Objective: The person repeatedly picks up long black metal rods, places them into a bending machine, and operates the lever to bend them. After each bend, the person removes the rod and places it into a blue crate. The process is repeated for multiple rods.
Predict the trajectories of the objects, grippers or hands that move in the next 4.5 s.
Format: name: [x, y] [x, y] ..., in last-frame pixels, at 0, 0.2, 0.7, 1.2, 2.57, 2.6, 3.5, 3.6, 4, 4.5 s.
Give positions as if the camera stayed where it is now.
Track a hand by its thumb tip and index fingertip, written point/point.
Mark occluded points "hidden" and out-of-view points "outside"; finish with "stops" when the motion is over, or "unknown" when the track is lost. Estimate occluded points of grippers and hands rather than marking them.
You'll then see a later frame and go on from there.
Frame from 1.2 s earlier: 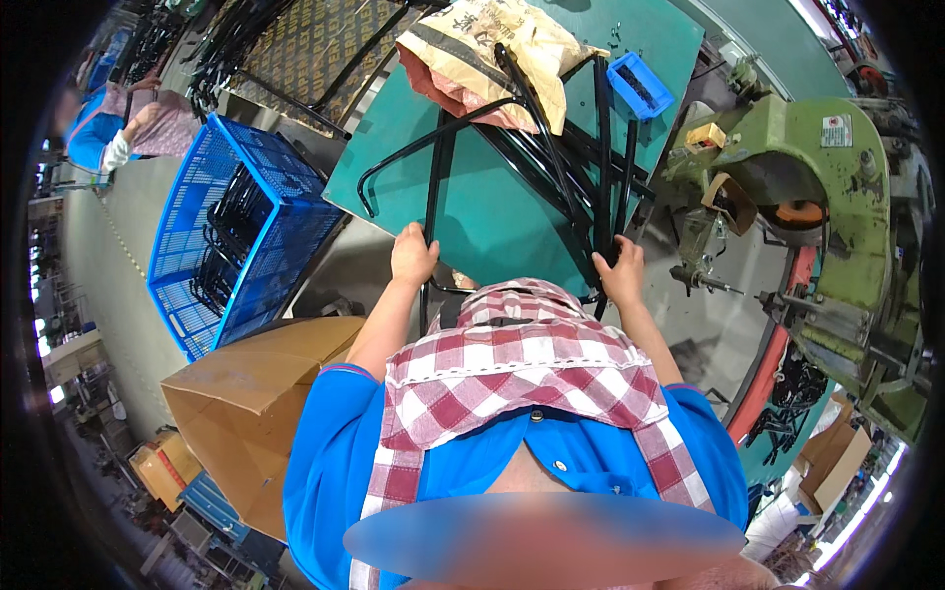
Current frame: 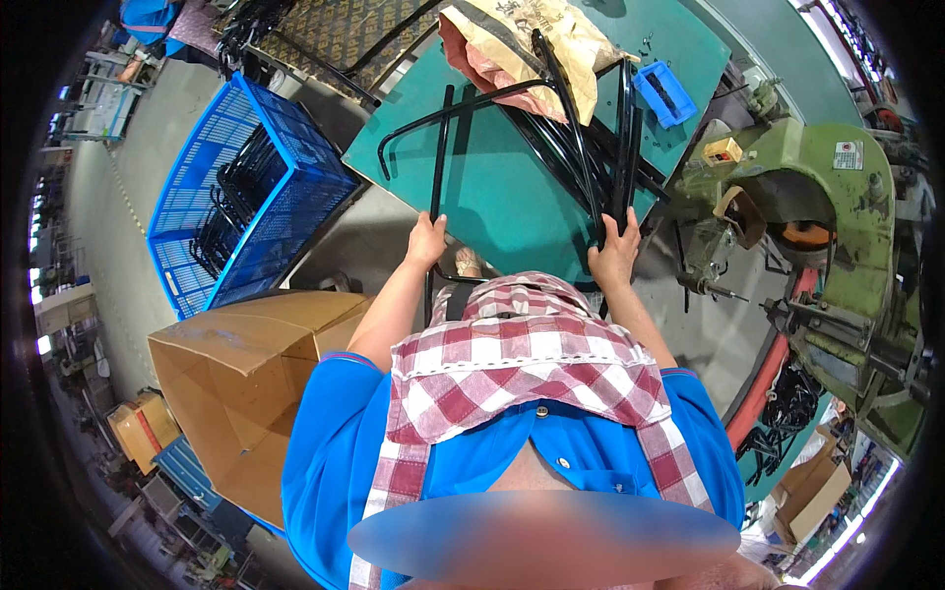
black H-shaped metal frame: [470, 280] [471, 275] [505, 274] [494, 269] [457, 208] [454, 205] [371, 230] [373, 236] [397, 197] [367, 224]
black rod with hooked side arm: [573, 121] [573, 121] [573, 121] [576, 124] [725, 32] [723, 38] [405, 58] [340, 116] [307, 223] [327, 287]
long curved black rod: [625, 140] [625, 140] [625, 140] [608, 149] [743, 23] [742, 30] [518, 35] [464, 85] [322, 222] [660, 111]
left hand: [442, 218]/[433, 221] [443, 225]/[428, 210] [462, 276]/[464, 267] [456, 256]/[429, 234] [345, 237]/[361, 245] [343, 240]/[360, 247] [335, 287]/[329, 257] [324, 284]/[313, 230] [277, 263]/[258, 199] [262, 283]/[251, 235]
right hand: [598, 248]/[608, 215] [597, 247]/[604, 220] [587, 241]/[610, 213] [590, 238]/[594, 219] [678, 227]/[682, 166] [678, 226]/[681, 165] [545, 238]/[540, 178] [519, 258]/[512, 200] [478, 305]/[458, 267] [618, 217]/[623, 199]

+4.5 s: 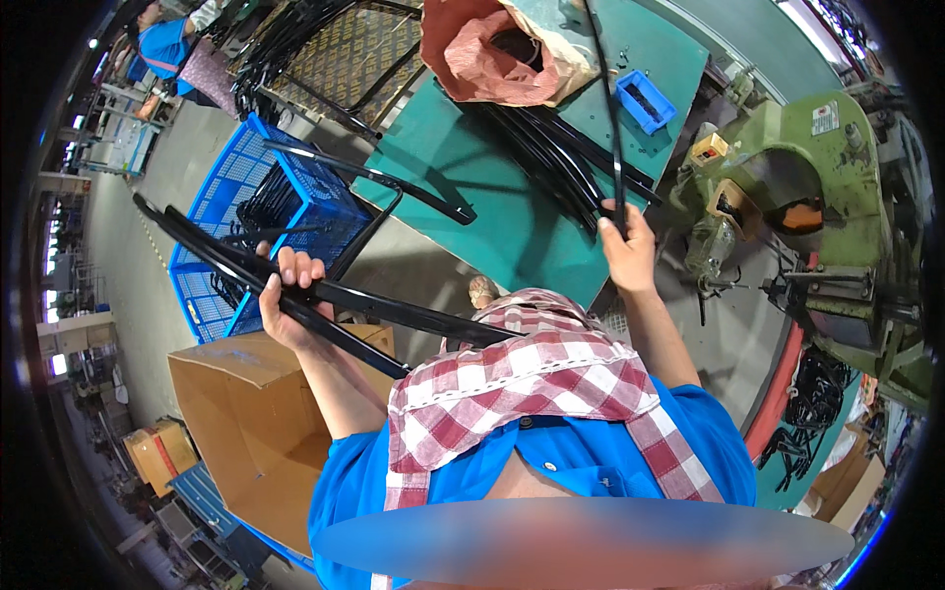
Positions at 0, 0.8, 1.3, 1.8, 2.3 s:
black H-shaped metal frame: [366, 233] [290, 342] [396, 351] [426, 430] [486, 469]
black rod with hooked side arm: [332, 292] [273, 398] [344, 354] [459, 405] [505, 460]
long curved black rod: [610, 103] [512, 119] [463, 159] [349, 230] [320, 435]
left hand: [273, 281]/[266, 241] [320, 393]/[271, 358] [417, 396]/[386, 370] [522, 444]/[494, 432] [558, 450]/[541, 457]
right hand: [604, 220]/[607, 203] [556, 239]/[560, 216] [555, 259]/[550, 238] [490, 271]/[471, 265] [407, 373]/[387, 384]

